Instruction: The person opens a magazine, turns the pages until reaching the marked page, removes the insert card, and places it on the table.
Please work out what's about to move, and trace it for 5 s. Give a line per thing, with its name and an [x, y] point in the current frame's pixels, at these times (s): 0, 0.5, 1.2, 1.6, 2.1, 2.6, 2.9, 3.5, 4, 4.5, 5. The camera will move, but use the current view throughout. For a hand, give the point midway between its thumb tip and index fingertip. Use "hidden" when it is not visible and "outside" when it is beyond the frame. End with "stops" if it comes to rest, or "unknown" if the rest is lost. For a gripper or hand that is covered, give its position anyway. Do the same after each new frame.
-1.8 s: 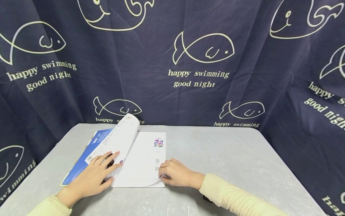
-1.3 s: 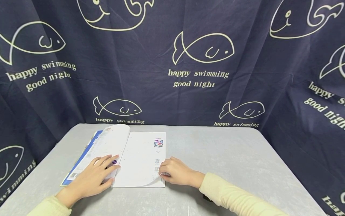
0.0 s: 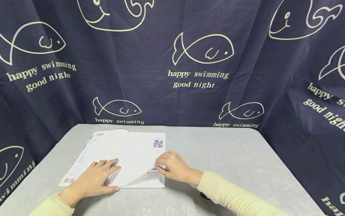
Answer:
left hand: [123, 179] [123, 178] [123, 177] [122, 177] [121, 173] [120, 169] [119, 166] [119, 167] [121, 168] [122, 170] [123, 172]
right hand: [159, 168] [158, 167] [160, 164] [161, 160] [161, 167] [161, 175] [161, 177] [160, 182] stops

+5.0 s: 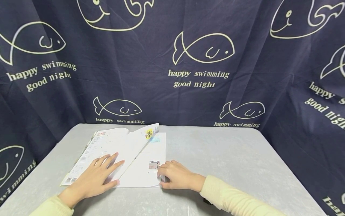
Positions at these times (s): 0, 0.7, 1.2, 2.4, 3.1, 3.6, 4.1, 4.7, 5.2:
left hand: [124, 172] [123, 170] [121, 172] [122, 176] [124, 179] [124, 179] [124, 178] [123, 176] [123, 174]
right hand: [162, 182] [163, 182] [163, 180] [162, 176] [161, 172] [159, 169] [159, 169] [160, 162] [160, 164]

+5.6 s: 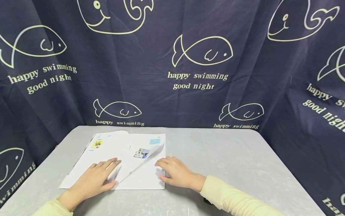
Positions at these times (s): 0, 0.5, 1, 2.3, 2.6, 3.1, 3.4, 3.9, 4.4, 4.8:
right hand: [160, 172] [160, 178] [160, 184] [160, 185] [161, 185] [161, 185] [161, 185] [163, 184] [164, 183] [163, 181]

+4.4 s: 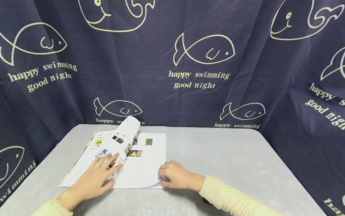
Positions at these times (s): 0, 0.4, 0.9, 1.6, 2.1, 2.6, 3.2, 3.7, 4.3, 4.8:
right hand: [164, 182] [163, 180] [162, 177] [160, 172] [159, 170] [159, 170] [159, 164] [160, 161] [161, 172] [161, 177]

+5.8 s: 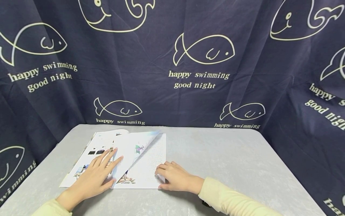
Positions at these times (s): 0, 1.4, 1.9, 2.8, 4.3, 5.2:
left hand: [120, 169] [121, 171] [121, 171] [120, 174] [122, 178] [124, 179]
right hand: [160, 183] [161, 185] [162, 183] [164, 184] [162, 176] [160, 172]

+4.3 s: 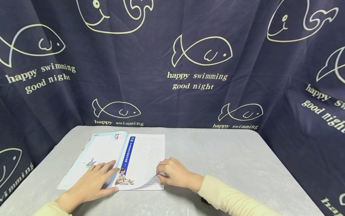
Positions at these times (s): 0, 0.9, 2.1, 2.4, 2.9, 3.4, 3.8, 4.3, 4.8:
left hand: [121, 179] [123, 180] [122, 180] [122, 179] [121, 176] [120, 173] [118, 170] [118, 169] [120, 172]
right hand: [161, 177] [158, 172] [159, 169] [159, 167] [160, 164] [159, 170] [159, 177] [159, 181] [159, 183]

